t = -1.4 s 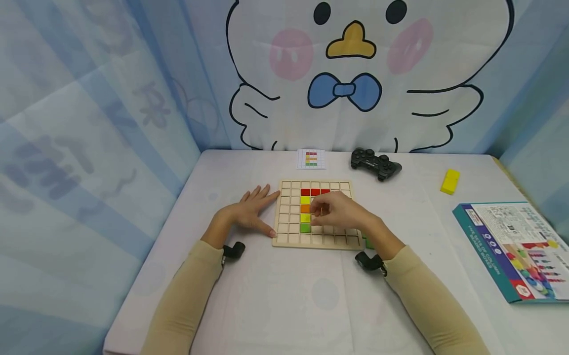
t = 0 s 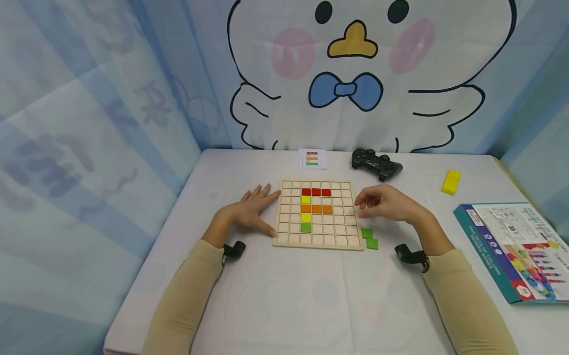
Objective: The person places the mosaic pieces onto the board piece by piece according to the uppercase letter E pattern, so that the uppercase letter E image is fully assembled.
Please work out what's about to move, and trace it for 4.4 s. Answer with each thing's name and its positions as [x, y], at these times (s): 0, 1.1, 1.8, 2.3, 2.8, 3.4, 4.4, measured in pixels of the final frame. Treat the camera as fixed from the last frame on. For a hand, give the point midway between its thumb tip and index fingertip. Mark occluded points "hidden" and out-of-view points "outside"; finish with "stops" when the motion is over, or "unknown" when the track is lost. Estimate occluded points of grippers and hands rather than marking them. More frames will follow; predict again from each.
green square mosaic tile: [366, 233] [366, 232] [366, 225] [367, 222] [367, 219] [366, 207] [344, 202]
right hand: [358, 212] [366, 231] [367, 225] [367, 222] [367, 218] [364, 206] [347, 204]

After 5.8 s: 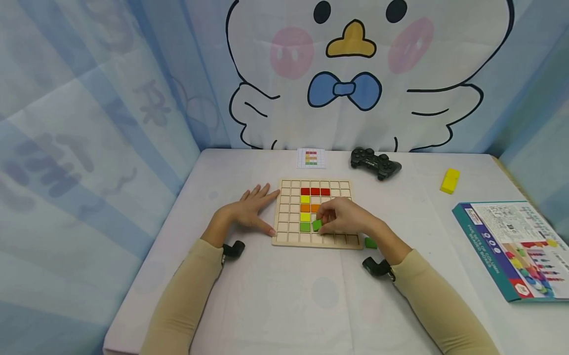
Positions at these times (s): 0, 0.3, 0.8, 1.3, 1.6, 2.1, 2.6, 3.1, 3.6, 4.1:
right hand: [320, 227] [320, 229] [320, 229] [321, 223] [331, 214] [345, 210] [356, 212] [364, 220] [371, 237] [371, 240]

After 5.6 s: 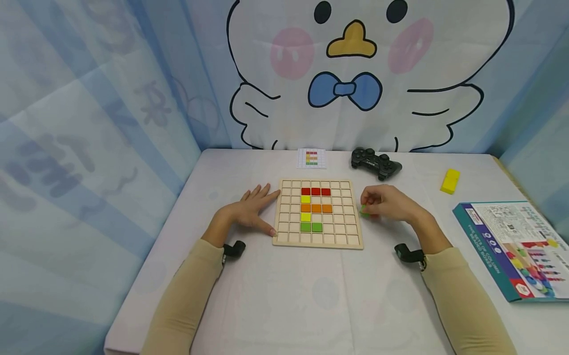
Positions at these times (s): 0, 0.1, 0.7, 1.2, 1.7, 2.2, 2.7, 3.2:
green square mosaic tile: [365, 210] [363, 207] [351, 202] [340, 208] [332, 218] [329, 226] [328, 227] hidden
right hand: [363, 209] [362, 207] [353, 203] [342, 210] [334, 220] [332, 228] [332, 229] unknown

